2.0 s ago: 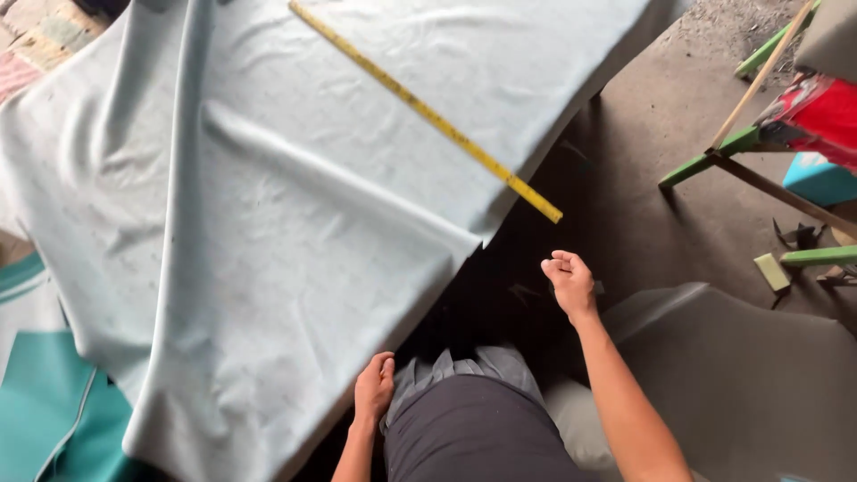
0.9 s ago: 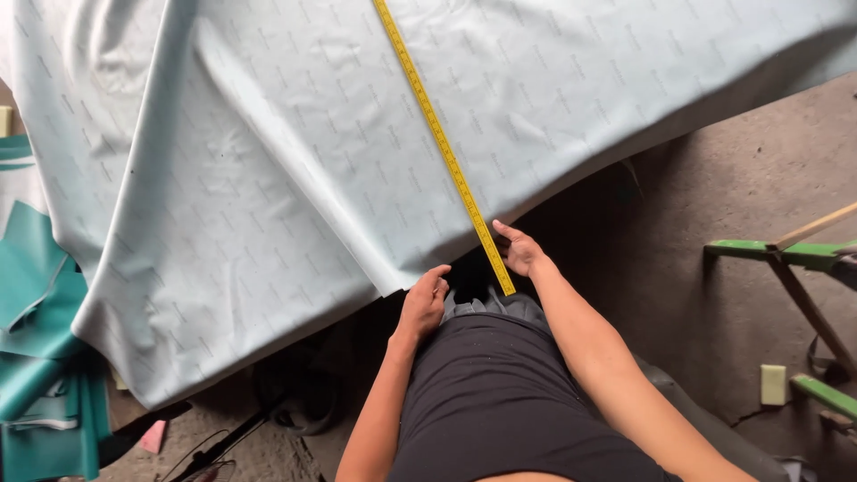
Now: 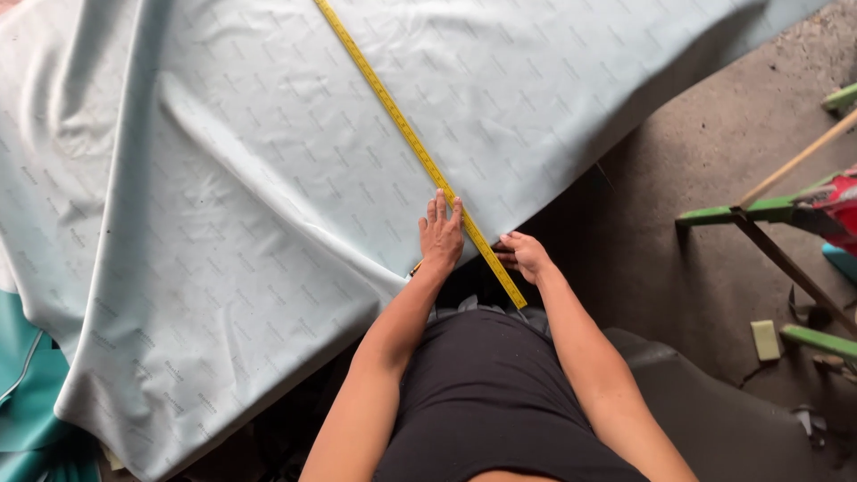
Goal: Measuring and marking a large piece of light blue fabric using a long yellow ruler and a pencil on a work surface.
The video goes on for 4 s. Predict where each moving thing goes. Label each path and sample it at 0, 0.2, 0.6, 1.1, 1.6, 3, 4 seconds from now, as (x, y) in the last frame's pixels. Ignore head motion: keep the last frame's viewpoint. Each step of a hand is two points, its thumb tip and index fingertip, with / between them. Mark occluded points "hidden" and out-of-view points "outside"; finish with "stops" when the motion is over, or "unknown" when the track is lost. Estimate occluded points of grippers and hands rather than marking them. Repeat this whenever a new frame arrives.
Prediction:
yellow-orange pencil: (416, 268) (413, 263) hidden hidden hidden hidden (451, 239)
long yellow ruler: (408, 137) (416, 144) (409, 143) (416, 146) (424, 125) (422, 111) (422, 121)
left hand: (457, 222)/(456, 203) (462, 215)/(459, 200) (446, 221)/(457, 209) (456, 208)/(447, 191) (474, 199)/(458, 174) (464, 182)/(451, 158) (456, 248)/(456, 245)

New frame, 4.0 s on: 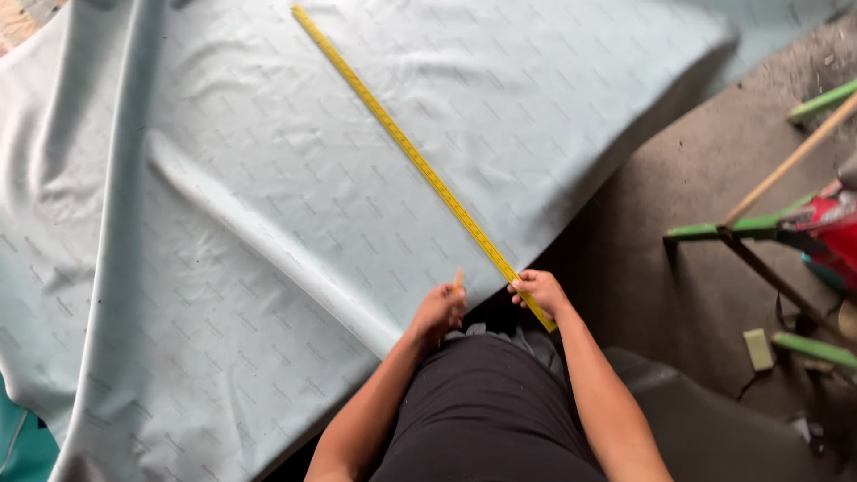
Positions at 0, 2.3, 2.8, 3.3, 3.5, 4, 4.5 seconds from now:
yellow-orange pencil: (459, 284) outside outside (268, 56) (407, 151) (571, 170) (529, 97)
long yellow ruler: (423, 167) hidden hidden (413, 169) (459, 131) (556, 61) (490, 30)
left hand: (465, 293)/(464, 289) outside outside (289, 54)/(290, 57) (420, 154)/(423, 152) (583, 170)/(572, 173) (544, 104)/(527, 104)

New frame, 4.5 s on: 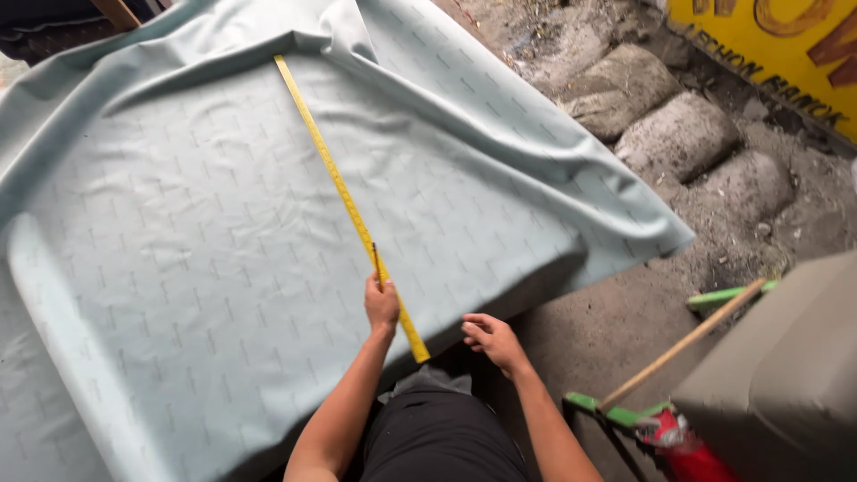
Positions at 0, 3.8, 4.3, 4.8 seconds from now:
yellow-orange pencil: (378, 268) (12, 316) (22, 331) (19, 333)
large light blue fabric: (274, 228) (93, 257) (106, 259) (89, 255)
left hand: (386, 279)/(379, 272) (3, 318)/(1, 331) (24, 341)/(10, 351) (20, 338)/(10, 351)

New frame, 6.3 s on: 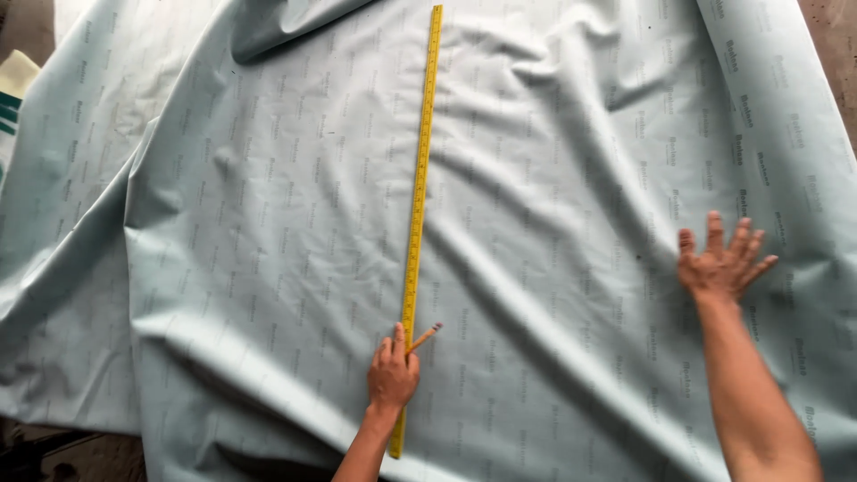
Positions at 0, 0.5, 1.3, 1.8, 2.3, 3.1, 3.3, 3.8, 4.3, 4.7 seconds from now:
yellow-orange pencil: (420, 340) (594, 383) (446, 396) outside outside outside outside outside outside outside
long yellow ruler: (418, 225) (610, 237) (426, 274) (506, 326) (547, 361) (566, 381) (566, 374) (553, 369) (546, 361) (547, 363)
large light blue fabric: (408, 234) (464, 235) (395, 306) (388, 340) (384, 392) (426, 450) stops
left hand: (409, 353)/(396, 323) (589, 390)/(580, 348) (439, 416)/(428, 375) outside/(481, 475) outside outside outside outside outside outside
right hand: (686, 227)/(715, 211) (797, 267)/outside outside outside outside outside outside outside outside outside

